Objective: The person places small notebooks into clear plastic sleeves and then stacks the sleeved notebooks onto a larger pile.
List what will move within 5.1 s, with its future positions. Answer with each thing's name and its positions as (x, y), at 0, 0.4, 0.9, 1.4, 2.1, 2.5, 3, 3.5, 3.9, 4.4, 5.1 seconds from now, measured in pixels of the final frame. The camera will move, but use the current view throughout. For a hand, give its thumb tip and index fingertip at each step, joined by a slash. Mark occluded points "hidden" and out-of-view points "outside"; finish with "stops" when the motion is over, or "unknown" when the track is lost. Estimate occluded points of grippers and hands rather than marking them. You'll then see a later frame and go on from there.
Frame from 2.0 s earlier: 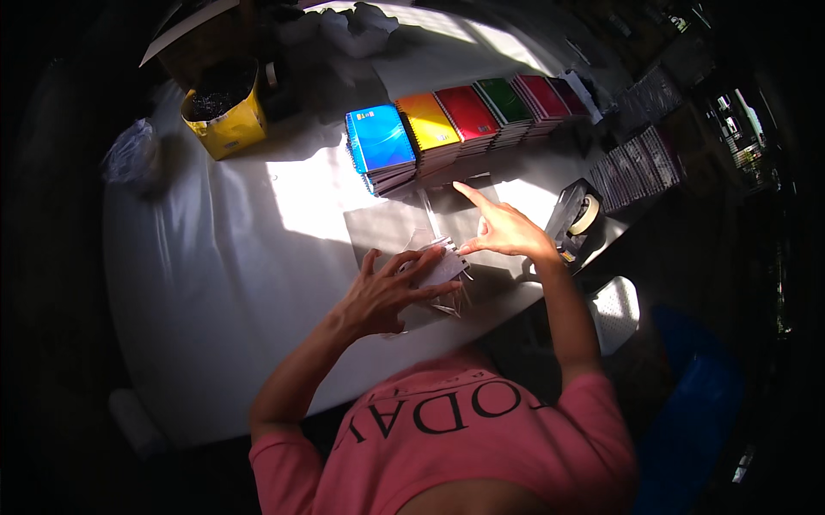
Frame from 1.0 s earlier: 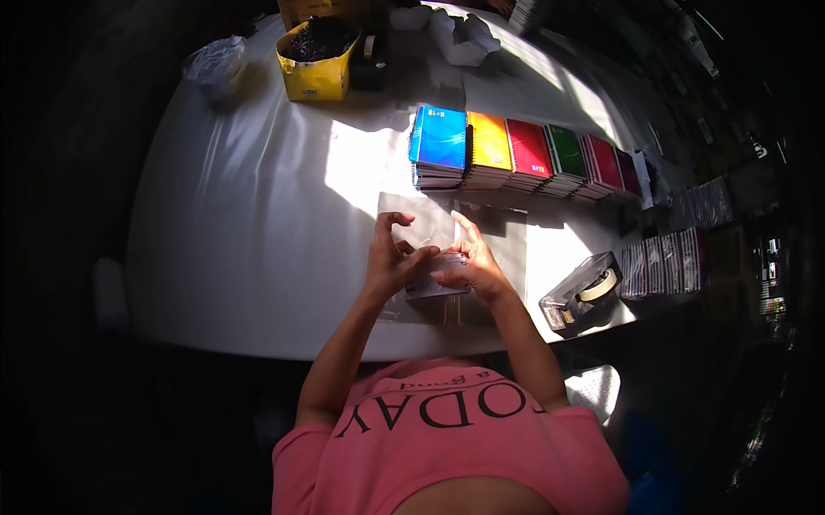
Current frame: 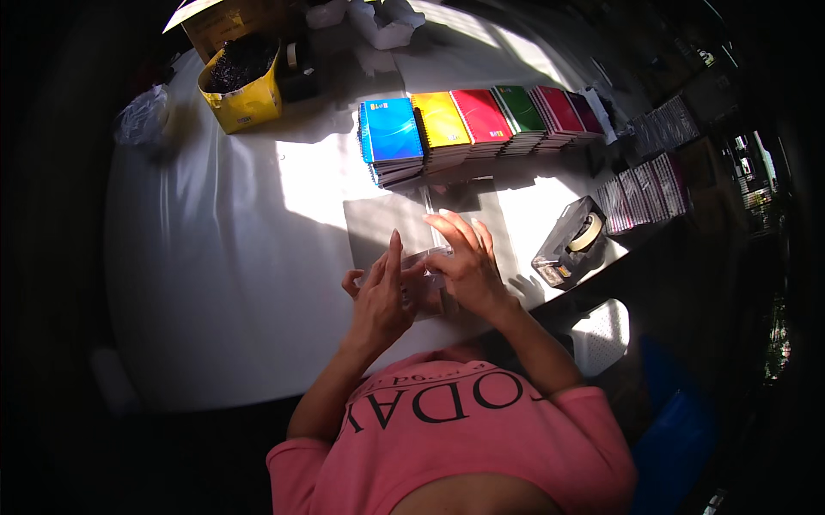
plastic-wrapped notebook bundle with purple cover: (415, 277) (433, 274) (433, 271) (431, 267) (426, 266) (437, 274) (554, 263) (700, 166) (676, 173) (658, 178) (659, 177)
left hand: (417, 289)/(401, 239) (414, 297)/(431, 279) (415, 297)/(430, 281) (415, 300)/(435, 285) (420, 301)/(431, 275) (428, 306)/(429, 265) (500, 340)/(543, 374) (651, 203)/(625, 136) (664, 156)/(641, 130) (629, 172)/(613, 164) (635, 181)/(614, 170)
right hand: (438, 266)/(430, 262) (573, 262)/(582, 254) (578, 266)/(565, 258) (568, 302)/(567, 305) (433, 287)/(424, 314) (424, 298)/(428, 305) (548, 278)/(547, 235) (727, 181)/(719, 153) (710, 208)/(700, 174) (585, 224)/(628, 223) (607, 222)/(622, 212)

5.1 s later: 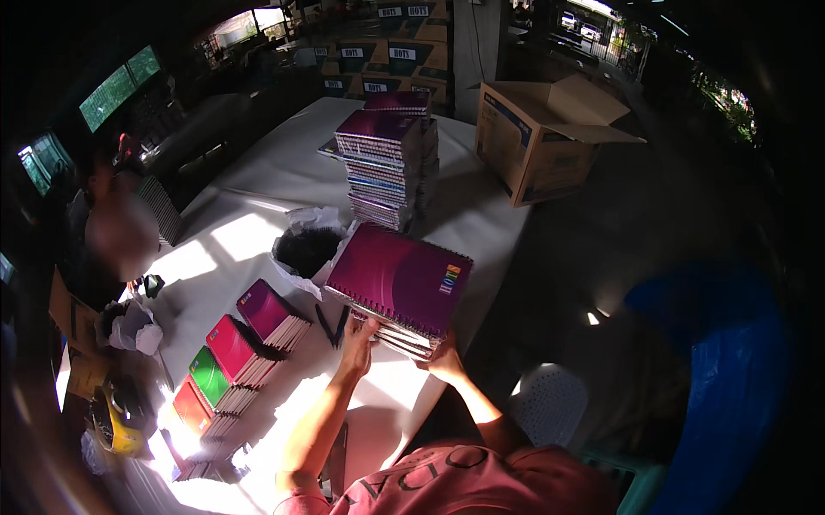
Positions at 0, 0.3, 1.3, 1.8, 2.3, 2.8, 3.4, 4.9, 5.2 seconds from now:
plastic-wrapped notebook bundle with purple cover: (400, 279) (476, 211) (483, 143) (468, 127) hidden hidden hidden hidden hidden
tall stack of wrapped notebook bundles: (400, 303) (472, 238) (473, 175) (454, 174) (382, 248) stops
bunch of spiral notebooks with blue outer cover: (165, 456) (165, 456) (165, 456) (165, 456) (165, 456) (165, 454) (163, 472) (206, 511) (197, 501)
yellow spiral notebooks: (178, 433) (178, 433) (178, 433) (178, 433) (178, 433) (178, 433) (182, 427) (211, 505) (203, 494)
left hand: (372, 320)/(365, 305) (446, 248)/(433, 241) (450, 324)/(441, 293) (237, 499)/(216, 494) (174, 472)/(174, 467) (175, 448)/(172, 444) (174, 477)/(170, 470) (212, 507)/(221, 491) (194, 490)/(206, 476)
right hand: (410, 360)/(434, 316) (461, 306)/(481, 271) (462, 241)/(492, 207) (449, 229)/(474, 207) (197, 475)/(165, 457) (199, 463)/(163, 446) (198, 426)/(192, 421) (232, 421)/(196, 408) (226, 398)/(196, 399)

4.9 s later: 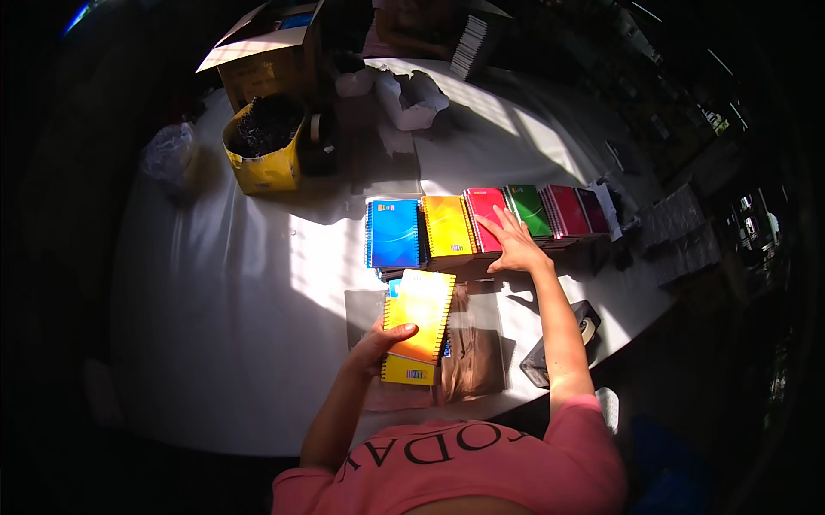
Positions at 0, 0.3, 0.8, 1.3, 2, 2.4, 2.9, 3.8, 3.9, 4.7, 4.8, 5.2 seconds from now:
bunch of spiral notebooks with blue outer cover: (415, 328) (417, 311) (432, 320) (450, 350) (451, 357) (449, 342) (441, 348) (429, 329) (427, 329) (455, 342) (456, 330) (458, 332)
yellow spiral notebooks: (419, 324) (423, 306) (440, 317) (429, 315) (432, 321) (426, 306) (424, 306) (403, 295) (401, 295) (427, 302) (424, 292) (426, 299)
red spiral notebooks: (487, 218) (488, 215) (474, 250) (458, 347) (460, 361) (459, 345) (428, 369) (455, 300) (453, 300) (495, 346) (493, 336) (495, 338)
pink spiral notebooks: (567, 210) (567, 210) (567, 210) (567, 210) (581, 206) (514, 232) (494, 352) (432, 336) (430, 339) (457, 344) (455, 334) (458, 336)
left hand: (414, 327)/(425, 313) (402, 293)/(424, 287) (380, 274)/(436, 286) (430, 357)/(445, 334) (439, 359)/(446, 344) (443, 343)/(443, 323) (437, 342)/(445, 325) (421, 324)/(436, 312) (420, 325)/(435, 312) (416, 352)/(431, 329) (421, 340)/(428, 318) (427, 341)/(431, 325)
right hand: (500, 256)/(474, 218) (516, 236)/(485, 211) (529, 258)/(520, 229) (535, 249)/(530, 186) (588, 215)/(590, 203) (559, 250)/(544, 230) (537, 329)/(527, 336) (446, 372)/(449, 350) (452, 368)/(456, 346) (574, 270)/(576, 230) (589, 249)/(594, 209) (589, 235)/(586, 218)

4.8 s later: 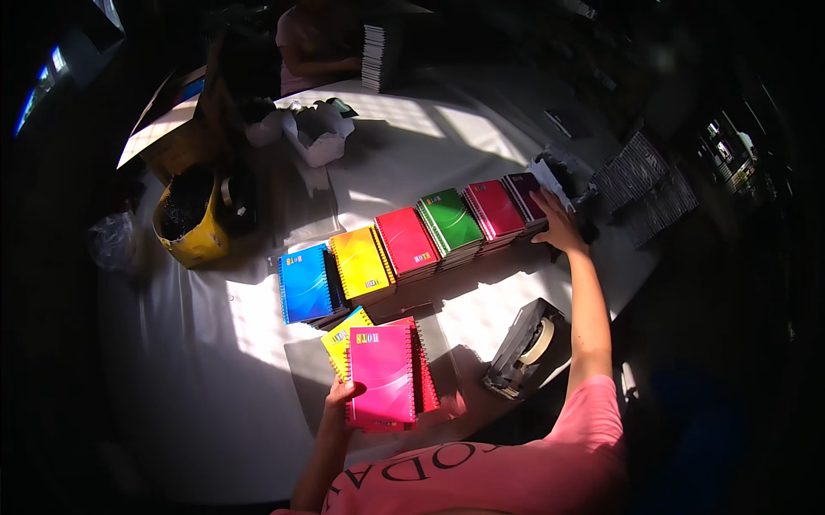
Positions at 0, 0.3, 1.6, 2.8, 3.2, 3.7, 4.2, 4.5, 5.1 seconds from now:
bunch of spiral notebooks with blue outer cover: (382, 371) (385, 373) (372, 443) (379, 440) (352, 413) (370, 423) (364, 406) (371, 401) (374, 398)
yellow spiral notebooks: (342, 339) (345, 346) (343, 411) (339, 406) (304, 399) (317, 403) hidden hidden hidden
pink spiral notebooks: (382, 375) (387, 374) (345, 450) (355, 426) (350, 424) (332, 401) hidden hidden hidden
purple spiral notebooks: (526, 194) (526, 197) (365, 473) (367, 477) (332, 443) (367, 447) hidden hidden hidden
left hand: (350, 385)/(364, 358) (359, 385)/(369, 364) (353, 461)/(372, 417) (350, 440)/(362, 415) (339, 421)/(337, 400) (341, 436)/(360, 405) (370, 432)/(304, 381) (381, 426)/(315, 377) (390, 420)/(347, 381)
right hand: (539, 238)/(534, 193) (539, 221)/(531, 203) (427, 424)/(416, 423) (420, 434)/(397, 443) (414, 430)/(394, 419) (401, 437)/(427, 353) (388, 430)/(376, 374) (388, 427)/(382, 356) (385, 422)/(376, 370)

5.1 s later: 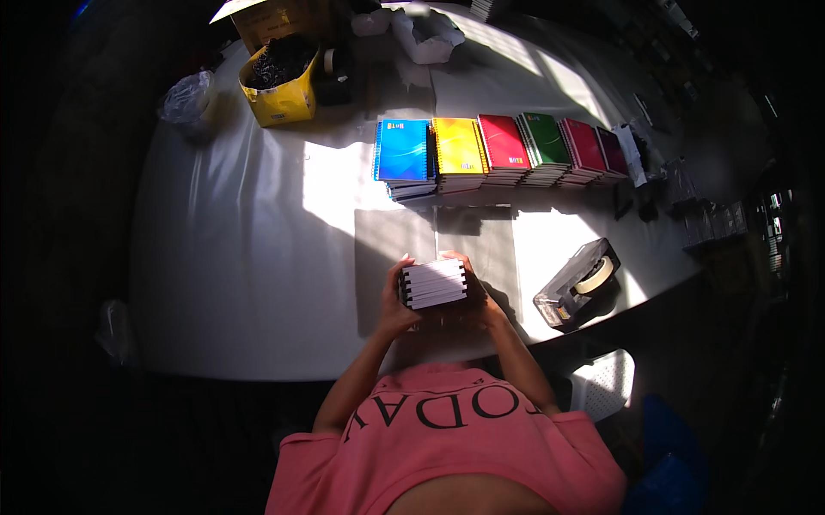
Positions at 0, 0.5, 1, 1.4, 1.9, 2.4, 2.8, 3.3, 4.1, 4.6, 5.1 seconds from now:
bunch of spiral notebooks with blue outer cover: (433, 285) (449, 284) (443, 277) (441, 276) (446, 261) stops
left hand: (441, 311)/(411, 260) (430, 286)/(448, 291) (454, 302)/(410, 241) (443, 282)/(420, 250) (415, 285)/(387, 257) (399, 278)/(384, 256) (378, 260)/(375, 258) (370, 263)/(363, 265) (374, 260)/(372, 251) (385, 260)/(367, 242) (386, 269)/(377, 246)
right hand: (435, 312)/(444, 256) (484, 275)/(463, 241) (443, 284)/(452, 244) (437, 283)/(454, 244) (440, 270)/(443, 255) stops

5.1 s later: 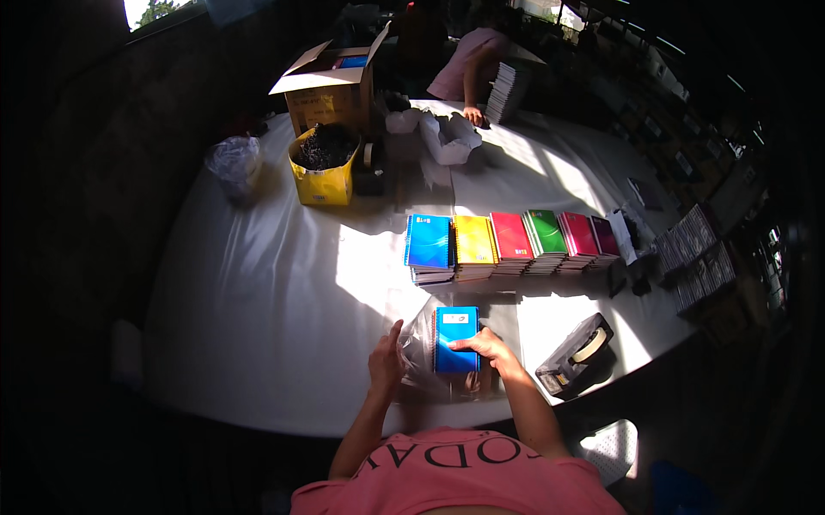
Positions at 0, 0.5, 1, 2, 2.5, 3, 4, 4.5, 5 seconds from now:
clear plastic wrapping sheet: (442, 348) (440, 352) (443, 349) (453, 344) (456, 350) (479, 353) (463, 342) (459, 341) (456, 346)
left hand: (402, 346)/(396, 325) (409, 350)/(400, 323) (421, 365)/(406, 315) (450, 355)/(435, 309) (440, 363)/(447, 331) (443, 359)/(449, 333) (460, 359)/(478, 343) (437, 358)/(462, 331) (443, 361)/(462, 336)
right hand: (449, 347)/(451, 334) (449, 346)/(449, 333) (445, 348)/(447, 336) (448, 335)/(479, 313) (479, 341)/(505, 326) (509, 355)/(521, 350) (460, 362)/(462, 360) (485, 317)/(496, 298) (470, 338)/(445, 309)

